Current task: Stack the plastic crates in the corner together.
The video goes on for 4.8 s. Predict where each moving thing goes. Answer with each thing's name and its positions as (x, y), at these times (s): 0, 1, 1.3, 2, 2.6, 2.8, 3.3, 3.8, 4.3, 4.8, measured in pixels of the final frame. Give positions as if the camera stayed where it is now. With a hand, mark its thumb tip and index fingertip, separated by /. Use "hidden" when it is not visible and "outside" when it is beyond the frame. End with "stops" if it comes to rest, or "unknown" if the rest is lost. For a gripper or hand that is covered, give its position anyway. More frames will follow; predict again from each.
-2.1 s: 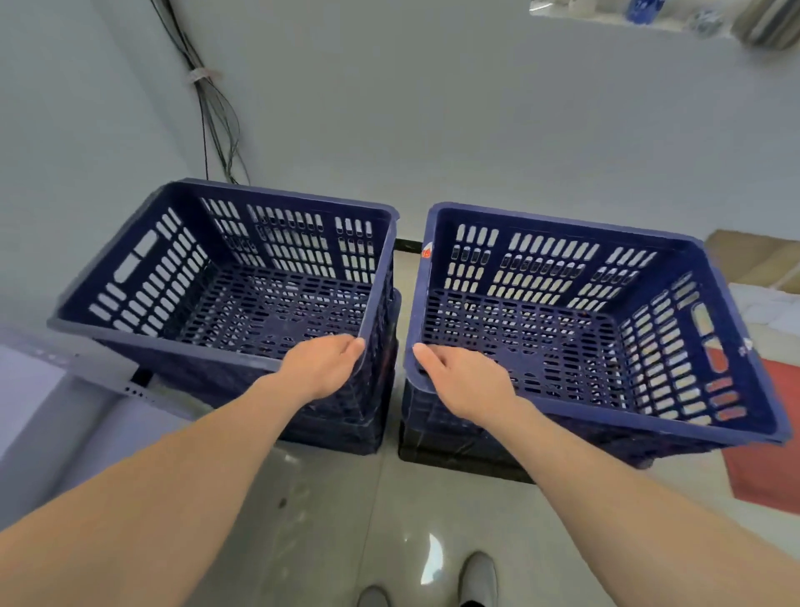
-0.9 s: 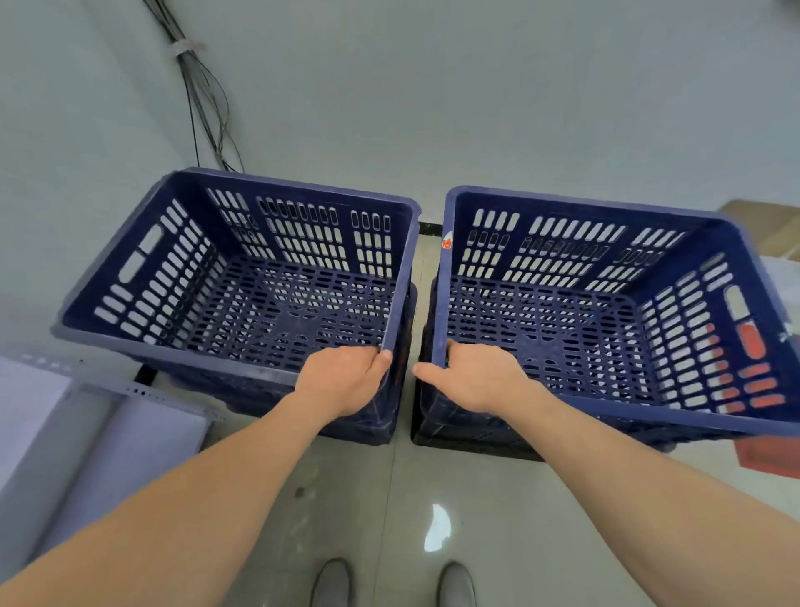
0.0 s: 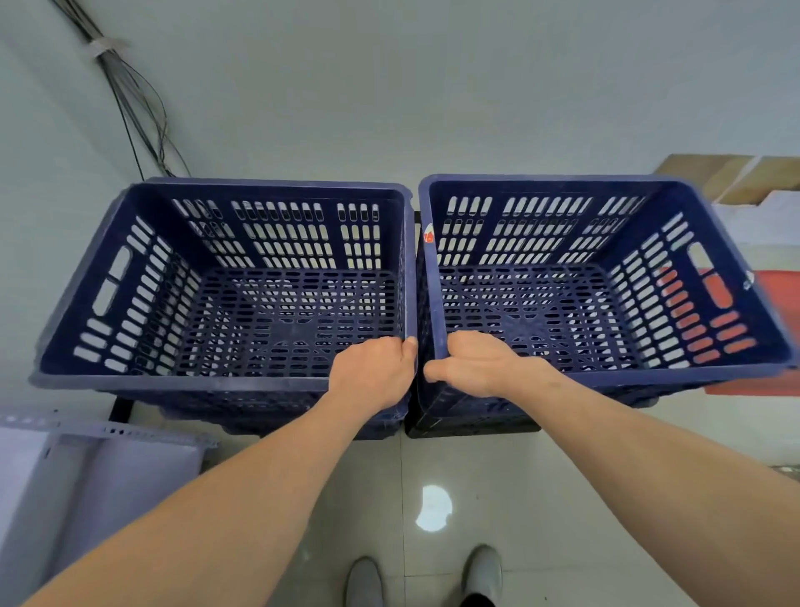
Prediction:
blue plastic crate: (250, 300) (250, 300) (251, 299) (250, 299) (246, 301) (248, 301) (255, 307) (257, 305) (347, 251) (347, 251)
blue plastic crate with red sticker: (581, 294) (577, 299) (576, 300) (578, 301) (576, 296) (576, 297) (580, 296) (572, 303) (525, 309) (525, 309)
left hand: (413, 333)/(399, 364) (405, 326)/(404, 310) (405, 326)/(401, 307) (408, 325)/(402, 308) (408, 326)/(400, 307) (408, 325)/(400, 306) (419, 396)/(387, 391) (388, 414)/(380, 351) (588, 310)/(547, 239) (729, 224)/(677, 165)
right hand: (425, 375)/(451, 375) (416, 329)/(422, 322) (414, 331)/(419, 328) (421, 326)/(430, 336) (431, 376)/(478, 388) (429, 374)/(477, 387) (434, 404)/(478, 388) (444, 401)/(468, 378) (684, 343)/(663, 252) outside

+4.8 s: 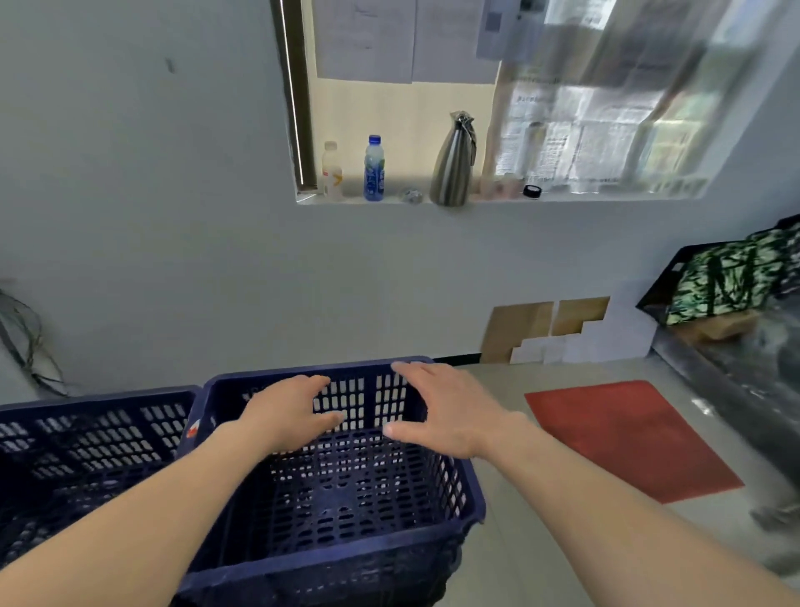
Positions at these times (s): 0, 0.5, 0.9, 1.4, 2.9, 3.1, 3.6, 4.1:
blue plastic crate with red sticker: (338, 482) (338, 482) (338, 482) (338, 482) (319, 490) (316, 489) stops
left hand: (344, 408)/(328, 367) (363, 339)/(346, 319) (336, 350)/(300, 341) (366, 399)/(292, 388) (412, 538)/(362, 555) (409, 538)/(359, 554) (403, 535)/(353, 548) (401, 543)/(351, 557)
right hand: (382, 425)/(392, 358) (394, 336)/(390, 296) (361, 345)/(331, 313) (387, 389)/(327, 340) (386, 377)/(351, 381) (383, 379)/(349, 382) (377, 376)/(342, 381) (384, 381)/(348, 383)

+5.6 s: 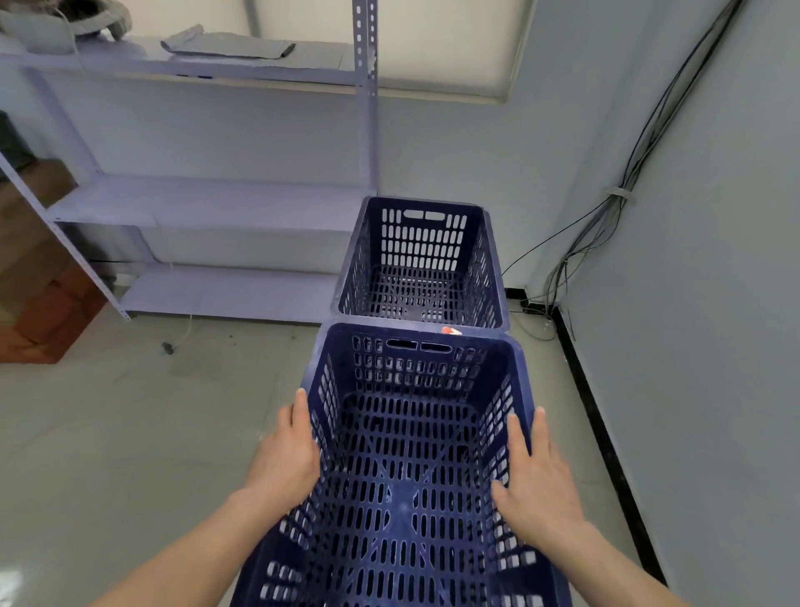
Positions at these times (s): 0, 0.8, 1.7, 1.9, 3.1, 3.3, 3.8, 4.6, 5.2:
blue plastic crate with red sticker: (406, 476) (409, 439) (407, 431) (407, 430) (410, 434) (410, 434) (414, 456) (415, 539) (417, 553)
left hand: (306, 436)/(295, 385) (351, 303)/(339, 311) (333, 317)/(334, 322) (333, 317)/(335, 323) (324, 324)/(337, 324) (325, 321)/(333, 321) (348, 341)/(325, 322) (297, 605)/(254, 544) outside/(260, 596)
right hand: (491, 469)/(518, 407) (466, 335)/(492, 309) (507, 327)/(497, 321) (508, 328)/(497, 324) (499, 330)/(494, 331) (500, 331)/(494, 331) (475, 341)/(509, 320) (511, 606)/(570, 539) outside/(585, 592)

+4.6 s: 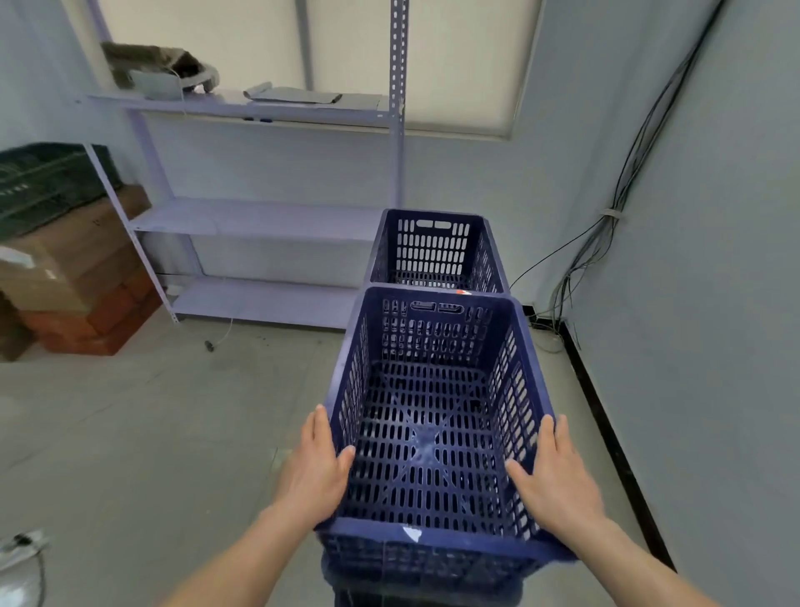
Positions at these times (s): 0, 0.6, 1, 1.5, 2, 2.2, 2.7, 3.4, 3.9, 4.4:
left hand: (349, 439)/(317, 402) (321, 455)/(321, 439) (324, 452)/(317, 424) (323, 444)/(321, 414) (324, 476)/(326, 492) (321, 465)/(324, 477) (321, 465)/(325, 479) (312, 502)/(324, 465) (308, 508)/(314, 456) (310, 505)/(306, 450)
right hand: (507, 453)/(551, 410) (563, 493)/(563, 443) (558, 489)/(568, 441) (552, 476)/(564, 437) (560, 495)/(560, 492) (562, 496)/(560, 495) (560, 496)/(561, 498) (566, 531)/(559, 495) (569, 536)/(579, 487) (567, 532)/(577, 478)

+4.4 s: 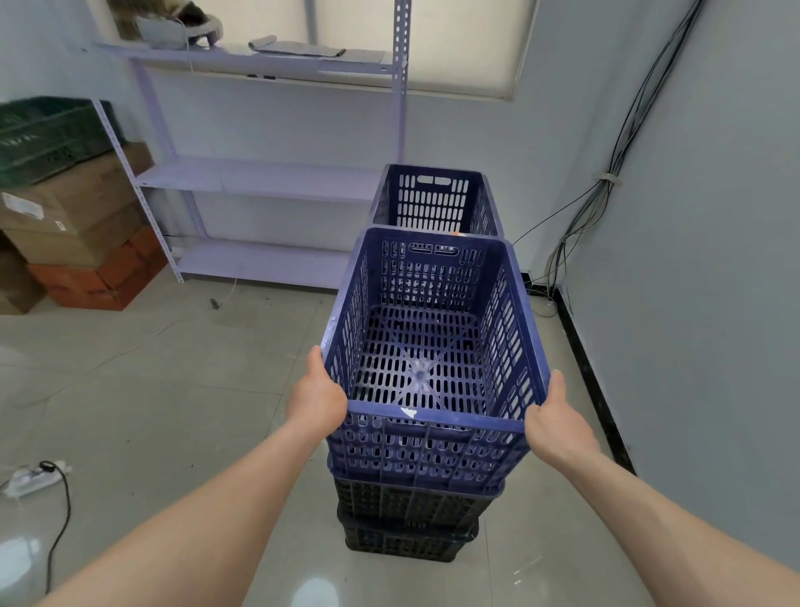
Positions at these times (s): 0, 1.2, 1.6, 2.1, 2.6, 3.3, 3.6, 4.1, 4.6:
blue plastic crate: (435, 202) (435, 202) (435, 202) (435, 202) (435, 202) (411, 205) (429, 228) (438, 243) (439, 244)
left hand: (321, 386)/(316, 345) (305, 318)/(296, 297) (299, 207)/(292, 194) (269, 157)/(270, 155) (265, 132)/(270, 131) (363, 132)/(366, 132) (383, 158)/(386, 159) (393, 177)/(396, 175) (393, 180)/(396, 175)
right hand: (541, 408)/(553, 370) (450, 302)/(484, 265) (418, 212)/(450, 187) (370, 176)/(407, 159) (372, 174)/(410, 167) (415, 185)/(453, 190) (402, 219)/(431, 237) (390, 218)/(416, 234) (387, 229)/(416, 229)

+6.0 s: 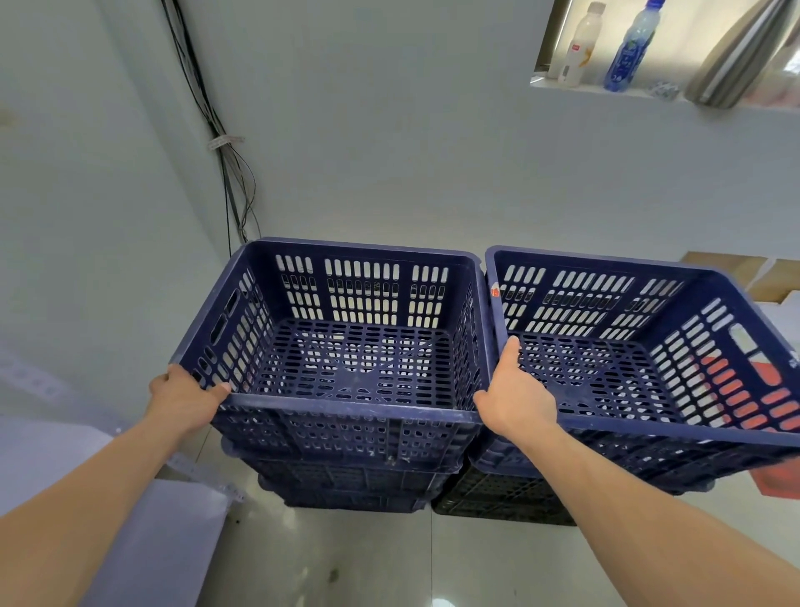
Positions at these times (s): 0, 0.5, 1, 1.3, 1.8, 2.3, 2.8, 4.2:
left hand: (228, 388)/(183, 380) (226, 386)/(182, 377) (238, 381)/(200, 376) (263, 381)/(222, 369) (251, 387)/(216, 385) (248, 389)/(208, 392) (249, 391)/(210, 396) (282, 440)/(289, 379)
right hand: (484, 386)/(522, 332) (483, 388)/(522, 333) (476, 391)/(521, 336) (474, 393)/(516, 341) (471, 391)/(520, 343) (488, 390)/(523, 341) (487, 390)/(521, 342) (472, 418)/(483, 407)

